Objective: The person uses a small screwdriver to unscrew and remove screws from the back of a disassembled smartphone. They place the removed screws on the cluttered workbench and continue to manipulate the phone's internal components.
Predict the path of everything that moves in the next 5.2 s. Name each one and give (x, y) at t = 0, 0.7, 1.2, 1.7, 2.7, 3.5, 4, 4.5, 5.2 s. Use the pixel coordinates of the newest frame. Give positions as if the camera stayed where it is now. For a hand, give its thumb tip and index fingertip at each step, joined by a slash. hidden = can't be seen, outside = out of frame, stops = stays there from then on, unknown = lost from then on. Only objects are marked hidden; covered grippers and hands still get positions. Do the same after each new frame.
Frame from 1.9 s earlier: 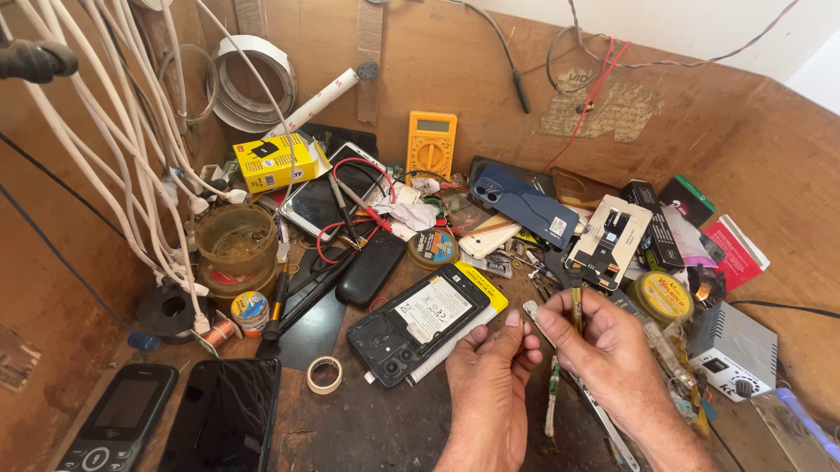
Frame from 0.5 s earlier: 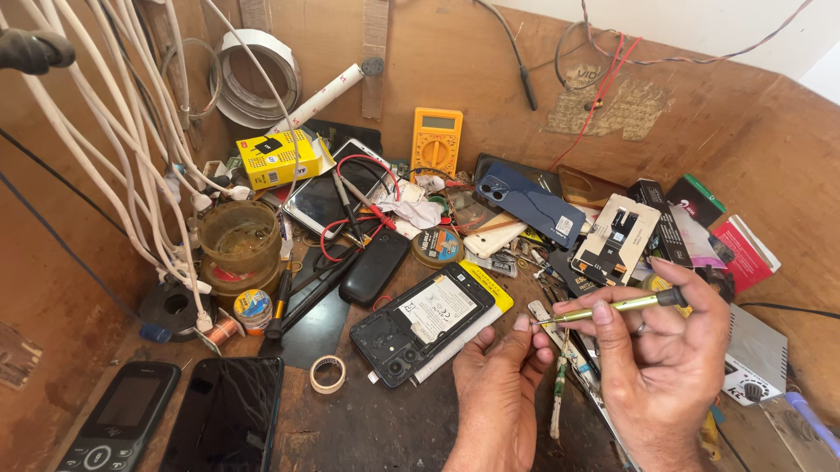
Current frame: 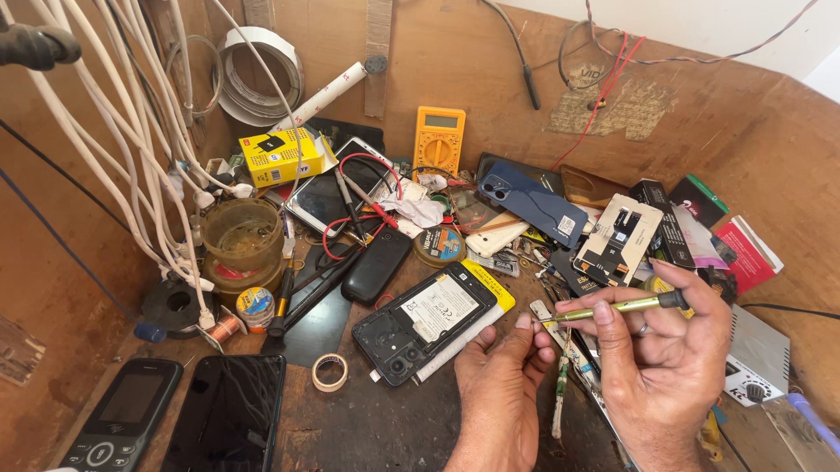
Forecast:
small brass screwdriver with black cap: (617, 307) (610, 315) (605, 310) (619, 308) (563, 336) (572, 326) (537, 285) (518, 267) (486, 252)
opened black smartphone with white battery label: (424, 321) (424, 321) (424, 321) (424, 321) (424, 321) (424, 321) (435, 307) (435, 305) (428, 307)
left hand: (521, 316)/(501, 322) (523, 316)/(498, 323) (524, 323)/(500, 325) (520, 320)/(497, 328) (518, 326)/(489, 326) (502, 328)/(484, 318) (467, 331)/(421, 257) (454, 337)/(411, 258) (453, 339)/(411, 261)
right hand: (604, 304)/(661, 265) (595, 314)/(650, 287) (579, 310)/(632, 283) (606, 299)/(627, 267) (539, 341)/(565, 342) (546, 327)/(571, 339) (523, 295)/(529, 286) (507, 281)/(520, 280) (476, 262)/(487, 262)

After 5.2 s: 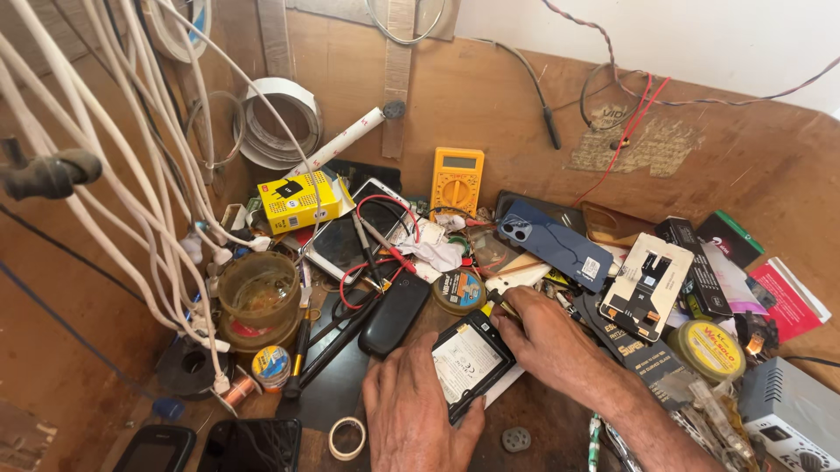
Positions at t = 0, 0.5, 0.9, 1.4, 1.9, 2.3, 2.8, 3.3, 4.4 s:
small brass screwdriver with black cap: (508, 311) (507, 313) (500, 314) (492, 318) (527, 291) (548, 288) (533, 303) (526, 304) (521, 308)
left hand: (476, 410)/(430, 326) (480, 417)/(433, 345) (480, 422)/(434, 341) (479, 423)/(433, 342) (477, 421)/(432, 347) (477, 423)/(432, 341) stops
right hand: (498, 322)/(510, 321) (494, 325)/(506, 321) (489, 328)/(504, 322) (487, 330)/(492, 318) (509, 297)/(510, 292) (530, 291)/(538, 270) (521, 306)/(553, 265) (516, 307)/(545, 265) (512, 311)/(539, 269)

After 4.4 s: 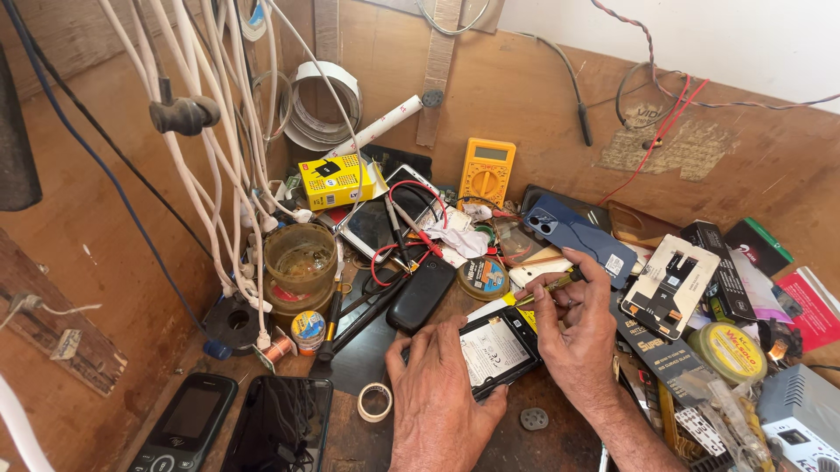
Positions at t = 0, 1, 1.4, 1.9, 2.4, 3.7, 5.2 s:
small brass screwdriver with black cap: (547, 288) (549, 288) (552, 289) (550, 290) (565, 286) (525, 295) (529, 295)
right hand: (538, 291)/(568, 252) (539, 289)/(570, 250) (543, 290)/(574, 252) (542, 291)/(572, 252) (553, 287)/(586, 245) (507, 311)/(519, 301) (511, 307)/(520, 305)

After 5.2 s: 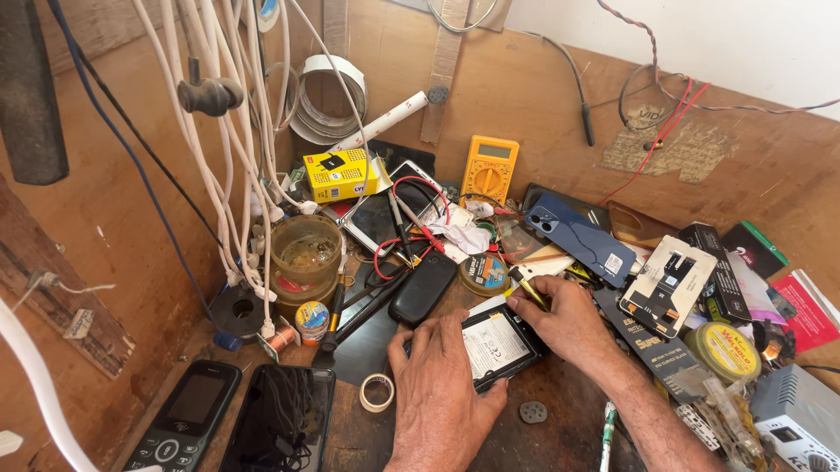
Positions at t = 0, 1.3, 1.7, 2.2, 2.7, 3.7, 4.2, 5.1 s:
small brass screwdriver with black cap: (530, 291) (561, 280) (549, 286) (551, 286) (550, 287) (542, 271) stops
right hand: (512, 302)/(521, 301) (549, 284)/(589, 243) (539, 287)/(575, 249) (539, 288)/(574, 248) (538, 288)/(572, 250) (520, 272)/(554, 254) (513, 274)/(531, 246) (524, 279)/(539, 246)

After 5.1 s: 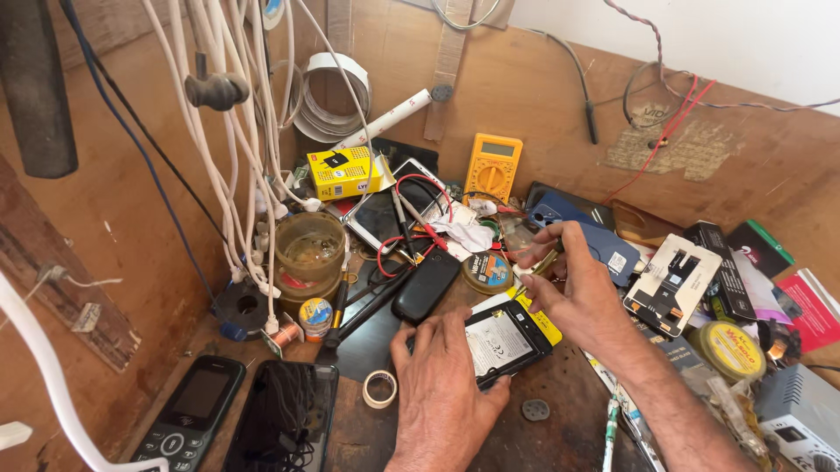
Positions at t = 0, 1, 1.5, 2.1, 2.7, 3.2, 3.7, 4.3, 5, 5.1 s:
small brass screwdriver with black cap: (539, 266) (535, 260) (544, 263) (546, 262) (556, 281) (557, 284) (559, 284) (545, 271) (533, 264) (534, 263)
right hand: (524, 276)/(539, 242) (519, 270)/(535, 241) (519, 268)/(545, 236) (531, 271)/(547, 238) (544, 279)/(570, 247) (543, 281)/(568, 250) (544, 282)/(570, 251) (522, 276)/(547, 259) (515, 273)/(530, 244) (517, 272)/(539, 244)

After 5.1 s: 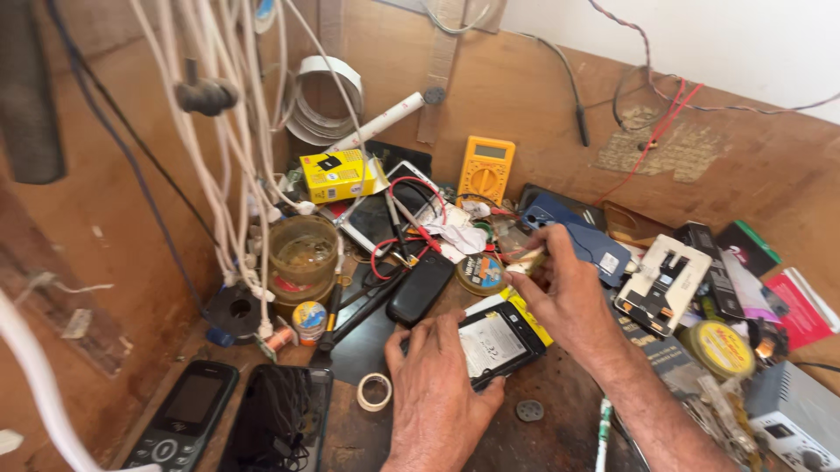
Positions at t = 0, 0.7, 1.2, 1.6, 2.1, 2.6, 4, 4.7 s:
small brass screwdriver with black cap: (532, 267) (532, 268) (530, 267) (533, 267) (536, 267) (539, 268) (565, 280) (553, 293)
right hand: (515, 276)/(536, 249) (517, 277)/(531, 245) (511, 276)/(524, 245) (520, 278)/(531, 241) (518, 276)/(532, 240) (518, 278)/(543, 250) (552, 280)/(579, 248) (544, 292)/(567, 264)

